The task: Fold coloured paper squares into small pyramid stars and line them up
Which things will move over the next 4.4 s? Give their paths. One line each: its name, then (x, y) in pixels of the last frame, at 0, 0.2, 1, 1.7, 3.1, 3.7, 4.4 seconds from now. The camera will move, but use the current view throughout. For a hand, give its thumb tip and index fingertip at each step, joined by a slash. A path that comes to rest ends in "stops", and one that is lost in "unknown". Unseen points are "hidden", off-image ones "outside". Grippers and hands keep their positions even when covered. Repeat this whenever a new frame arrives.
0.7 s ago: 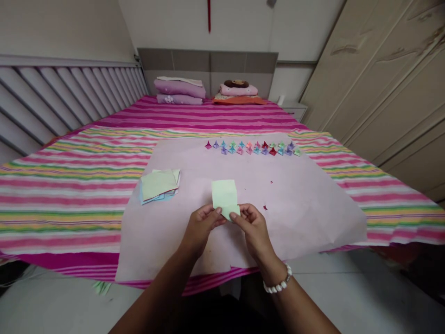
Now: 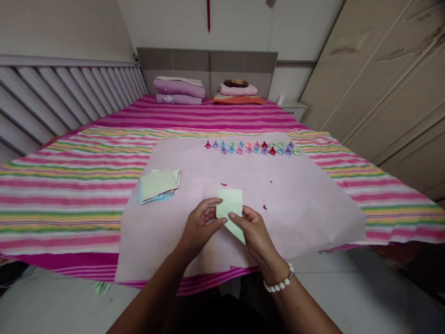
light green origami paper: (231, 211) (232, 212) (235, 220) (231, 214) (232, 217) (231, 202) (234, 203)
left hand: (227, 218)/(221, 202) (228, 216)/(222, 202) (230, 215)/(226, 213) (229, 208)/(233, 209) (230, 212)/(232, 199) (226, 202)/(231, 203) (229, 207)/(220, 193)
right hand: (230, 213)/(228, 207) (229, 214)/(227, 207) (229, 205)/(234, 209) (239, 205)/(237, 201) (238, 211)/(230, 205) (239, 202)/(235, 204) (236, 207)/(239, 212)

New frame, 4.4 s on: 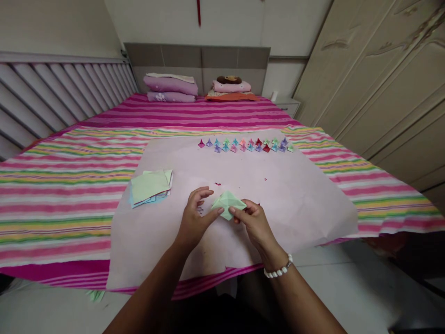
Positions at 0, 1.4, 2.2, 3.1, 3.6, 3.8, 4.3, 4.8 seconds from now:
left hand: (222, 208)/(213, 193) (225, 211)/(220, 201) (223, 207)/(222, 210) (218, 207)/(210, 187) (219, 208)/(215, 198) (218, 209)/(216, 206) (219, 209)/(219, 204) (217, 207)/(216, 202)

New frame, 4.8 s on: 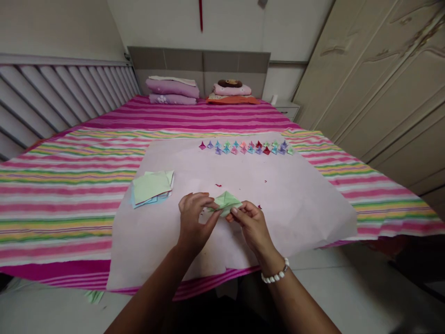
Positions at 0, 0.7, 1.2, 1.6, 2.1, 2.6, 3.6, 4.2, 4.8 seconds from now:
light green origami paper: (226, 202) (224, 207) (228, 208) (227, 206) (230, 209) (229, 207) (225, 206) (226, 212) (218, 212)
left hand: (218, 208)/(218, 202) (223, 210)/(224, 208) (215, 212)/(223, 211) (219, 215)/(225, 212) (221, 206)/(221, 203) (222, 212)/(224, 205) (223, 213)/(223, 202) (225, 213)/(228, 209) (211, 195)/(217, 201)
right hand: (232, 209)/(235, 212) (228, 210)/(230, 211) (232, 210)/(234, 211) (236, 205)/(232, 208) (228, 207)/(232, 213) (232, 206)/(234, 196) (230, 212)/(229, 201) (227, 211)/(227, 213) (230, 212)/(232, 217)

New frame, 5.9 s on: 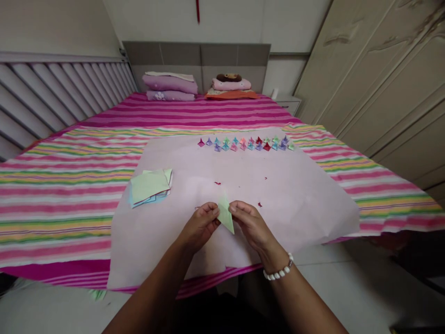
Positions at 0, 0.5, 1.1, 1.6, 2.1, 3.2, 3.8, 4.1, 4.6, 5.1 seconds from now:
light green origami paper: (225, 213) (229, 206) (228, 211) (229, 208) (224, 202) (223, 207) (221, 209) (223, 212) (227, 213) (227, 206)
left hand: (221, 208)/(218, 210) (225, 206)/(223, 205) (224, 208)/(222, 200) (223, 216)/(235, 211) (227, 211)/(232, 214) (222, 198)/(223, 208) (231, 207)/(225, 211) (221, 198)/(219, 215) (229, 205)/(226, 204) (224, 211)/(218, 203)
right hand: (229, 207)/(227, 214) (229, 205)/(227, 206) (233, 206)/(228, 204) (231, 205)/(231, 202) (233, 199)/(227, 204) (220, 216)/(224, 224) (221, 221)/(226, 229) (220, 222)/(225, 230) (226, 218)/(232, 223) (227, 215)/(230, 192)

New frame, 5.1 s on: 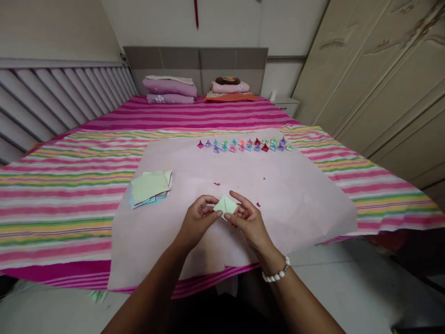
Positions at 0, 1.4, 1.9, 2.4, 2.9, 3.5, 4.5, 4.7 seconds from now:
left hand: (223, 211)/(217, 203) (224, 212)/(223, 209) (219, 211)/(221, 209) (225, 215)/(220, 212) (226, 214)/(216, 194) (220, 212)/(222, 209) (221, 213)/(225, 209) (221, 213)/(224, 212)
right hand: (225, 214)/(229, 192) (226, 212)/(226, 208) (229, 213)/(227, 210) (231, 213)/(225, 210) (225, 211)/(229, 191) (230, 207)/(234, 188) (226, 212)/(221, 206) (226, 212)/(221, 211)

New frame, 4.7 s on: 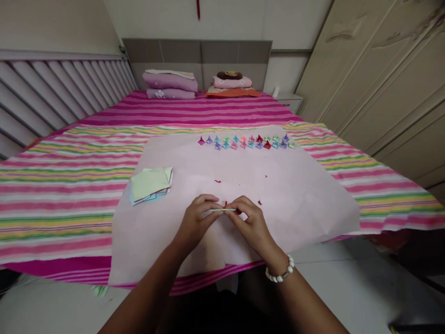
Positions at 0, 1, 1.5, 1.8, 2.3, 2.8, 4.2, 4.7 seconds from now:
left hand: (223, 211)/(225, 210) (216, 201)/(216, 202) (224, 209)/(226, 209) (224, 210)/(227, 209) (225, 208)/(225, 206) (226, 211)/(226, 201) (228, 207)/(226, 198) (225, 201)/(225, 212)
right hand: (227, 210)/(222, 209) (230, 209)/(231, 212) (234, 202)/(231, 211) (230, 207)/(230, 212) (226, 210)/(227, 207) (228, 209)/(225, 209) (224, 212)/(227, 218) (220, 212)/(225, 221)

